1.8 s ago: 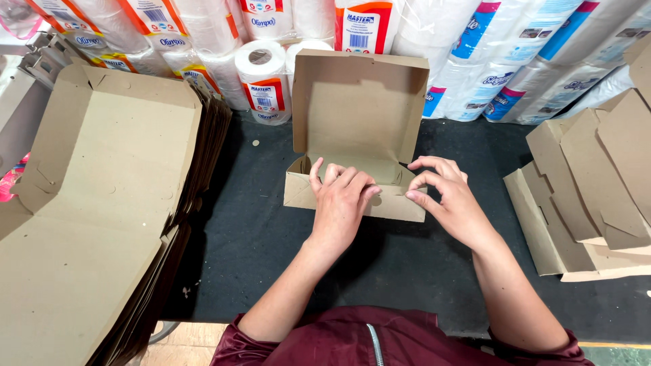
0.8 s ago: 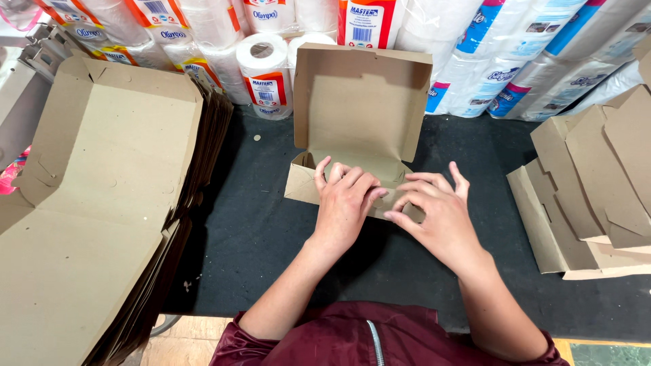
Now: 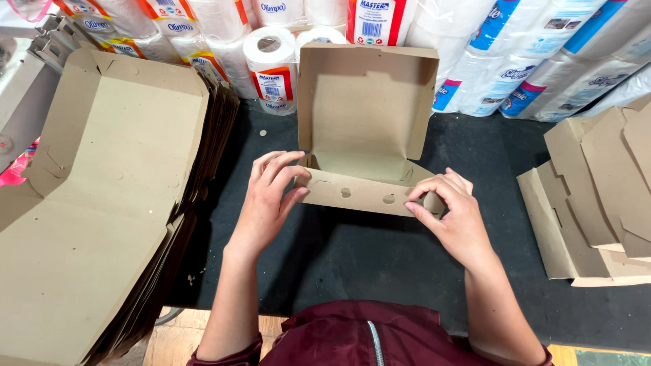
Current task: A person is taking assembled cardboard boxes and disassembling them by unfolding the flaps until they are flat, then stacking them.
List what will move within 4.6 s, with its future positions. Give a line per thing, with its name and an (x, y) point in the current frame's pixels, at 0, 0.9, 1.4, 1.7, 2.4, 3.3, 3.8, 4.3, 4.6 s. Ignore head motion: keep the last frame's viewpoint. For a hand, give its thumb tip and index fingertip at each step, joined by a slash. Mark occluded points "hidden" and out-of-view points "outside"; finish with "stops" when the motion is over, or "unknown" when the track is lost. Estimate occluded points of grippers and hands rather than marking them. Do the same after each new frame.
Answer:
brown cardboard clamshell box: (364, 137) (366, 139) (365, 140) (365, 137) (365, 147) (374, 170) (382, 179) (369, 190) (360, 183)
left hand: (307, 187)/(309, 175) (317, 183)/(317, 189) (319, 185)/(321, 190) (301, 169)/(307, 178) (363, 212)/(355, 202) (301, 207)/(293, 202) (369, 251)/(361, 224) (300, 222)/(295, 216) (264, 196)/(263, 198)
right hand: (405, 204)/(411, 198) (407, 201)/(408, 198) (405, 202)/(413, 197) (410, 202)/(425, 197) (468, 216)/(426, 175) (406, 241)/(415, 234) (408, 250)/(395, 256) (402, 248)/(406, 240) (386, 237)/(390, 237)

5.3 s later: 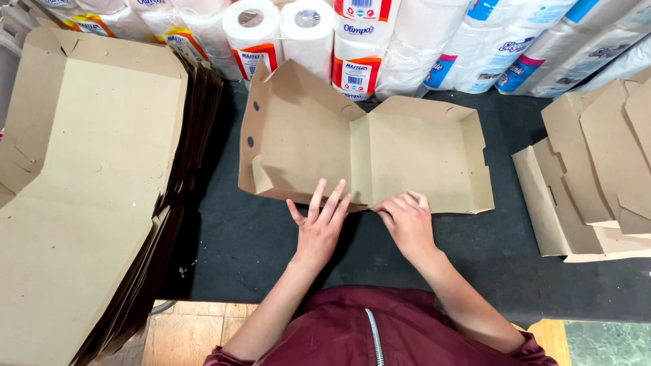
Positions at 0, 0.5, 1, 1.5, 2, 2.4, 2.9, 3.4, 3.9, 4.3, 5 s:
brown cardboard clamshell box: (361, 156) (361, 151) (362, 152) (347, 158) (305, 159) (307, 159) (309, 159) (310, 160) (311, 157) (309, 160) (304, 162)
left hand: (344, 207)/(351, 194) (348, 200)/(344, 201) (347, 197)/(344, 199) (319, 200)/(314, 201) (353, 229)/(350, 213) (358, 208)/(355, 208) (359, 208)/(356, 209) (389, 209)/(385, 209) (409, 212)/(403, 212) (408, 215)/(404, 216) (259, 186)/(209, 191)
right hand: (380, 212)/(377, 209) (365, 210)/(362, 206) (362, 209)/(363, 208) (403, 232)/(401, 209) (381, 218)/(380, 217) (428, 211)/(428, 208) (416, 211)/(418, 212) (418, 212)/(420, 212) (424, 213)/(425, 213) (445, 211)/(442, 213) (436, 219)/(429, 194)

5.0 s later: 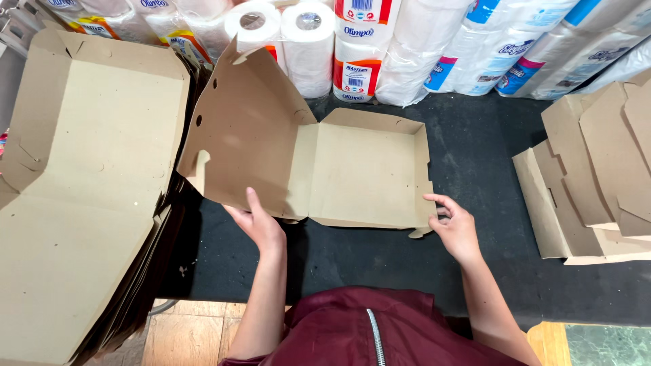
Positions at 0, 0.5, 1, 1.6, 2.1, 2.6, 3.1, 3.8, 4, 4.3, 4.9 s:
brown cardboard clamshell box: (303, 163) (302, 147) (357, 139) (451, 81) (442, 102) (395, 148) (392, 151) (391, 150) (389, 150) (389, 149) (394, 148)
left hand: (258, 186)/(209, 191) (197, 163)/(199, 156) (243, 129)/(255, 137) (405, 256)/(410, 216) (345, 216)/(351, 210) (283, 196)/(283, 195) (284, 202)/(286, 198) (281, 200)/(285, 201) (265, 201)/(269, 203) (260, 194)/(272, 194) (298, 198)/(292, 192)
right hand: (435, 221)/(428, 196) (425, 155)/(437, 127) (410, 82)/(411, 79) (521, 107)/(530, 108) (485, 147)/(492, 145) (412, 206)/(406, 205) (362, 219)/(351, 218) (363, 200)/(349, 202) (364, 202)/(351, 204) (366, 210)/(357, 219) (434, 201)/(428, 188)

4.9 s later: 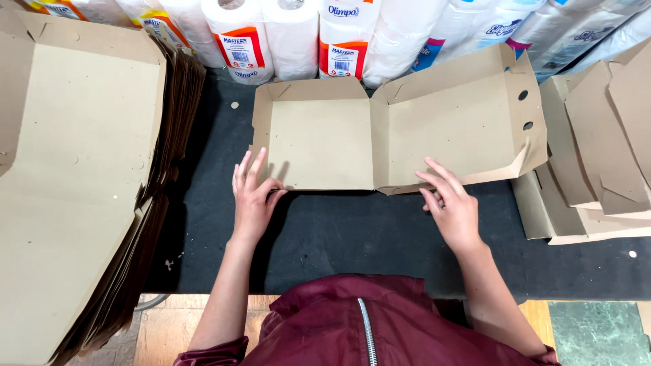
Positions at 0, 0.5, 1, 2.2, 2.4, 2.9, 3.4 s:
brown cardboard clamshell box: (384, 135) (332, 129) (330, 129) (330, 131) (326, 137) (337, 149) (321, 169)
left hand: (288, 189)/(281, 183) (295, 210)/(287, 207) (329, 193)/(336, 188) (330, 192)/(335, 189) (315, 194)/(318, 194) (210, 158)/(178, 139) (176, 198)/(164, 190)
right hand: (426, 189)/(419, 176) (387, 195)/(381, 194) (385, 195)/(378, 194) (384, 192)/(378, 191) (399, 193)/(393, 191) (412, 210)/(409, 211) (414, 215)/(416, 199)

